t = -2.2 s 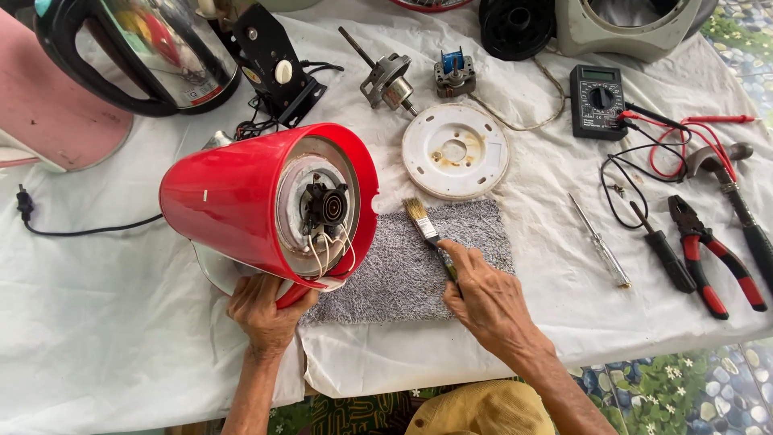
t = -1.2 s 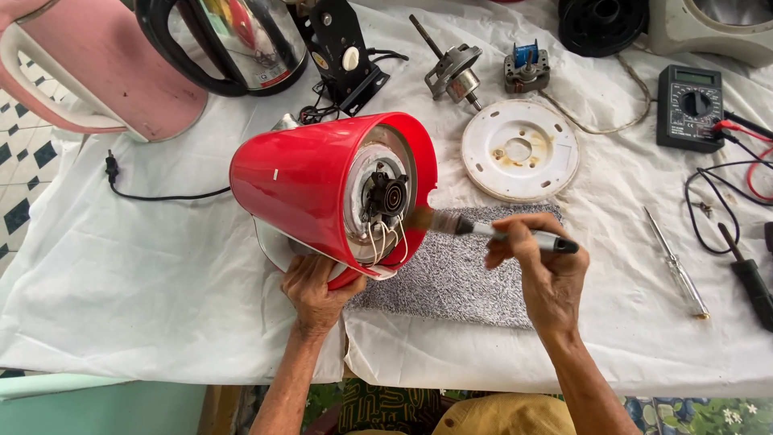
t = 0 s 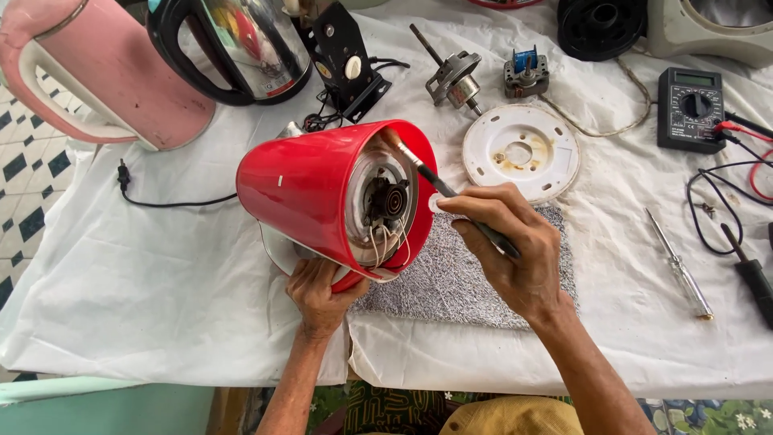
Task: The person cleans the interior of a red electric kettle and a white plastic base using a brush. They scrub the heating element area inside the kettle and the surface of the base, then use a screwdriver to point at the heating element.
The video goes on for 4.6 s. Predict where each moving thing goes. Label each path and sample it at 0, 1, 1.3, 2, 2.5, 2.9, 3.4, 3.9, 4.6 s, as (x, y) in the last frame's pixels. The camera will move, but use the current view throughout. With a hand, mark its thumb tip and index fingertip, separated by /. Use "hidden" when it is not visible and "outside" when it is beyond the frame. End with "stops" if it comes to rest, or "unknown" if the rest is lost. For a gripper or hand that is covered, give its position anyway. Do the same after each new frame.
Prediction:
black-handled paintbrush: (449, 193) (597, 256) stops
slim clear-handled tester screwdriver: (681, 266) (681, 266) (689, 270) (460, 238) (463, 234) (467, 216) (463, 200) (466, 190) (449, 203)
right hand: (455, 237)/(440, 226) (586, 311)/(609, 259) (689, 283)/(696, 263) (468, 250)/(461, 233) (477, 243)/(469, 227) (475, 227)/(471, 214) (489, 212)/(477, 201) (478, 194)/(472, 184) (463, 208)/(454, 198)

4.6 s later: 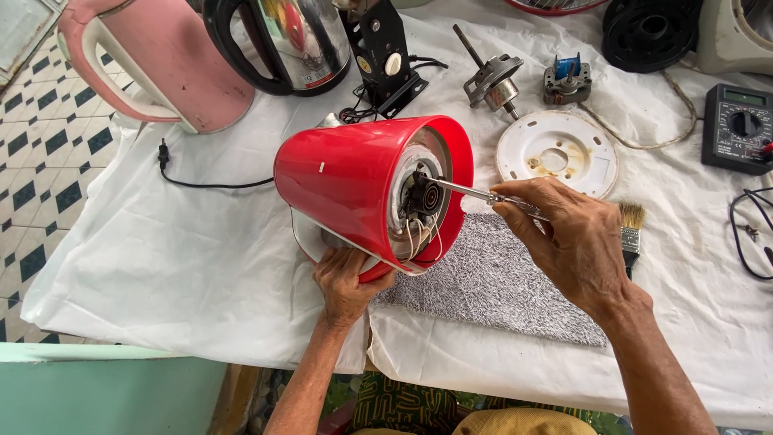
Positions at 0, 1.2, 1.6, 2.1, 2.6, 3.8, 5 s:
red electric kettle: (373, 190) (373, 192) (373, 192) (363, 189) (359, 178) (362, 232) (366, 226)
slim clear-handled tester screwdriver: (489, 197) (482, 247) (485, 232) (520, 260) (520, 268) (492, 348) (400, 363)
left hand: (388, 251)/(372, 259) (393, 258)/(371, 251) (393, 257)/(373, 249) (392, 262)/(368, 256) (388, 253)/(364, 245) (361, 329)/(340, 313) (355, 315)/(342, 307)
right hand: (502, 203)/(493, 193) (487, 255)/(481, 239) (489, 242)/(486, 225) (519, 266)/(521, 253) (525, 274)/(526, 262) (497, 360)/(488, 341) (421, 379)/(395, 363)

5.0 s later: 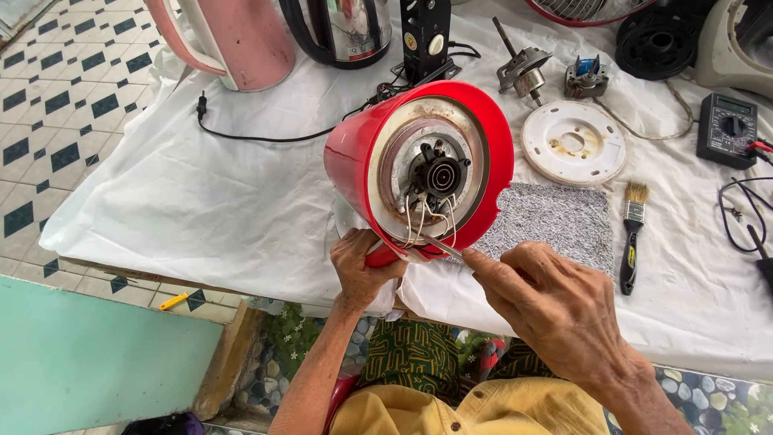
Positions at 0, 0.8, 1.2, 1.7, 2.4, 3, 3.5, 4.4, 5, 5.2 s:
red electric kettle: (418, 169) (426, 187) (425, 187) (425, 183) (423, 178) (429, 181) stops
slim clear-handled tester screwdriver: (469, 259) (505, 280) (545, 285) (559, 260) (574, 234) stops
left hand: (399, 250)/(387, 243) (413, 258)/(396, 256) (413, 258)/(395, 256) (422, 270)/(396, 252) (424, 254)/(398, 255) (431, 254)/(405, 255) (432, 256)/(406, 256) stops
right hand: (486, 272)/(468, 254) (521, 293)/(499, 271) (562, 298)/(542, 272) (573, 231)/(579, 210) (461, 245)/(470, 247) (476, 250)/(492, 223) (472, 258)/(474, 237) (452, 271)/(457, 262) (441, 269)/(450, 265) (445, 269)/(453, 265)

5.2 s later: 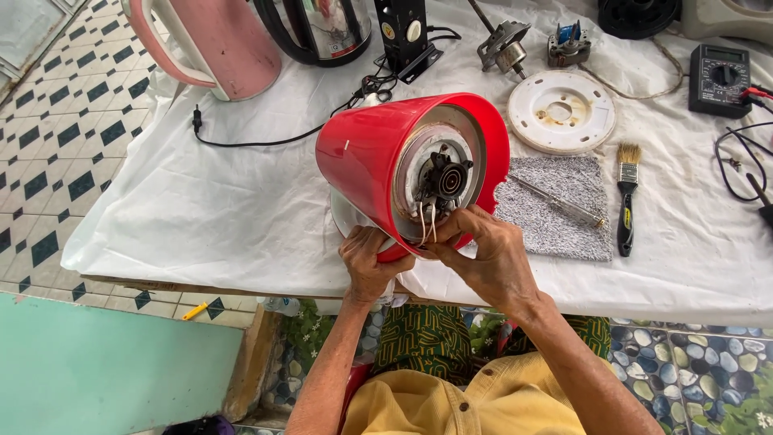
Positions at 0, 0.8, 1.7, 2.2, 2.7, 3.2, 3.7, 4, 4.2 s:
right hand: (428, 247)/(434, 242) (436, 244)/(439, 234) (470, 223)/(472, 220) (456, 242)/(461, 236) (458, 240)/(459, 228) (447, 251)/(451, 241) (435, 245)/(443, 239) stops

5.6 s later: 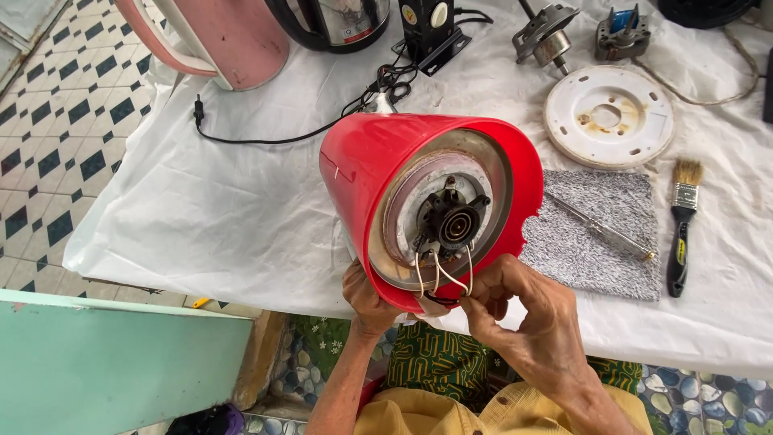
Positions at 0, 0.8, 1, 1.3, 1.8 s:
left hand: (417, 282)/(391, 283) (397, 270)/(390, 289) (390, 270)/(386, 294) (394, 271)/(391, 282) (399, 273)/(392, 284)
right hand: (468, 301)/(478, 309) (471, 301)/(479, 308) (465, 298)/(477, 306) (451, 290)/(460, 300) (441, 291)/(452, 299)

